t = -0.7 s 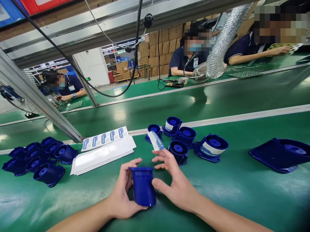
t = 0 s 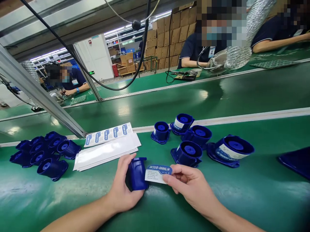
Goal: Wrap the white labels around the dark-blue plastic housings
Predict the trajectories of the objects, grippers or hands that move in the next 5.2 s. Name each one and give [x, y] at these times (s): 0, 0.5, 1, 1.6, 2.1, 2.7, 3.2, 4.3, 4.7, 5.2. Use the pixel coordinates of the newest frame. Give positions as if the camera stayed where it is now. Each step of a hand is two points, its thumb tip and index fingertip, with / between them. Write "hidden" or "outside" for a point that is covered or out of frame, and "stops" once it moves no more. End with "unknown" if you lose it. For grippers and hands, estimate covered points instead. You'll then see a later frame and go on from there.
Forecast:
dark-blue plastic housing: [138, 174] [139, 179] [140, 180] [139, 180] [139, 180] [139, 180] [139, 180] [139, 180] [140, 179] [144, 183]
white and blue printed label: [158, 174] [157, 181] [157, 184] [155, 185] [156, 185] [156, 185] [156, 185] [156, 184] [155, 183] [156, 188]
left hand: [140, 186]/[137, 157] [141, 193]/[144, 158] [142, 194]/[146, 160] [143, 194]/[146, 159] [143, 194]/[146, 159] [143, 194]/[146, 159] [143, 194]/[146, 159] [143, 194]/[146, 159] [143, 195]/[146, 159] [143, 195]/[148, 168]
right hand: [161, 176]/[167, 180] [159, 177]/[171, 190] [158, 182]/[172, 193] [157, 183]/[170, 193] [158, 184]/[170, 194] [158, 184]/[170, 194] [158, 182]/[170, 193] [157, 181]/[169, 192] [156, 181]/[169, 193] [153, 179]/[153, 160]

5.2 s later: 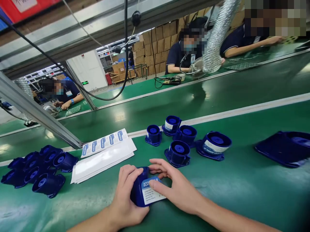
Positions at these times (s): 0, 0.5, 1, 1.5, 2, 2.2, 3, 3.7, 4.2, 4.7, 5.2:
dark-blue plastic housing: [141, 187] [146, 188] [148, 190] [143, 186] [141, 168] [140, 169] [142, 184] [142, 187] [142, 185] [142, 188] [142, 196]
white and blue printed label: [153, 190] [153, 190] [154, 193] [151, 186] [144, 160] [142, 166] [145, 185] [146, 187] [144, 183] [146, 187] [148, 197]
left hand: [141, 200]/[144, 171] [145, 197]/[147, 173] [146, 197]/[151, 177] [144, 191]/[137, 163] [142, 186]/[129, 162] [138, 179]/[128, 157] [142, 194]/[139, 177] [145, 193]/[140, 182] [145, 204]/[140, 173] [143, 196]/[137, 174] [146, 198]/[140, 180]
right hand: [149, 182]/[148, 163] [145, 201]/[143, 168] [145, 203]/[149, 175] [145, 180]/[147, 159] [145, 180]/[154, 147] [148, 182]/[151, 149] [146, 196]/[145, 175] [147, 199]/[150, 180] [146, 199]/[146, 176] [147, 205]/[150, 185] [147, 214]/[152, 197]

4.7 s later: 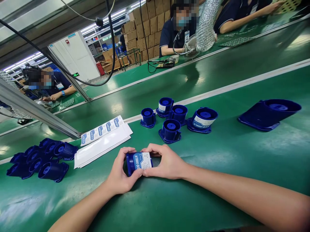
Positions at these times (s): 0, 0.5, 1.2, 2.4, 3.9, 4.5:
dark-blue plastic housing: [139, 162] [139, 168] [140, 171] [141, 171] [142, 168] [146, 173]
white and blue printed label: [142, 161] [144, 168] [144, 172] [145, 174] [146, 170] [149, 178]
left hand: [140, 169]/[134, 152] [142, 169]/[136, 157] [137, 159]/[136, 156] [134, 162]/[136, 157] [135, 166]/[136, 153] [136, 167]/[137, 153]
right hand: [144, 175]/[146, 160] [144, 181]/[148, 168] [141, 164]/[145, 163] [136, 169]/[138, 163] [138, 183]/[140, 169] [149, 172]/[144, 159]

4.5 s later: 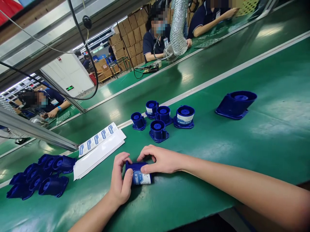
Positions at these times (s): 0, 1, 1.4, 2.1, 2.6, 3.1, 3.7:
dark-blue plastic housing: [139, 174] [135, 166] [133, 165] [134, 155] [140, 149] [142, 138] [143, 136]
white and blue printed label: [142, 178] [135, 171] [132, 170] [130, 154] hidden hidden hidden
left hand: [129, 170]/[128, 157] [120, 163]/[124, 148] [125, 163]/[121, 149] [141, 173]/[118, 146] [136, 161]/[135, 148] [116, 152]/[104, 138] [98, 147]/[94, 143]
right hand: [141, 172]/[137, 162] [142, 167]/[126, 155] [136, 169]/[128, 148] [134, 150]/[130, 146] [139, 160]/[132, 138] [141, 141]/[137, 130] [142, 139]/[138, 128]

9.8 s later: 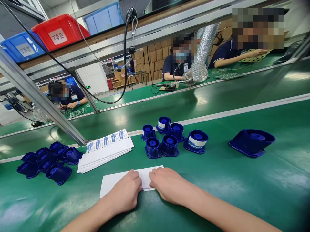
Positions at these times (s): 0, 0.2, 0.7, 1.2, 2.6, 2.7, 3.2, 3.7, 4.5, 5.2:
white label backing sheet: [132, 181] [134, 178] [135, 176] [142, 173] [142, 172] [142, 172] [142, 171] [143, 170] [128, 172] [113, 166]
left hand: [140, 185]/[140, 192] [141, 185]/[141, 191] [131, 183]/[133, 187] [128, 180]/[129, 185] [117, 177]/[117, 181] [116, 176]/[116, 180] [120, 173]/[121, 176] [129, 172]/[127, 177] [124, 171]/[131, 171] [108, 162]/[111, 162]
right hand: [150, 184]/[152, 184] [149, 184]/[150, 185] [148, 179]/[150, 182] [153, 176]/[155, 180] [154, 174]/[158, 181] [154, 174]/[158, 181] [154, 173]/[157, 179] [154, 171]/[156, 177] [152, 169]/[150, 168] [149, 176]/[146, 184]

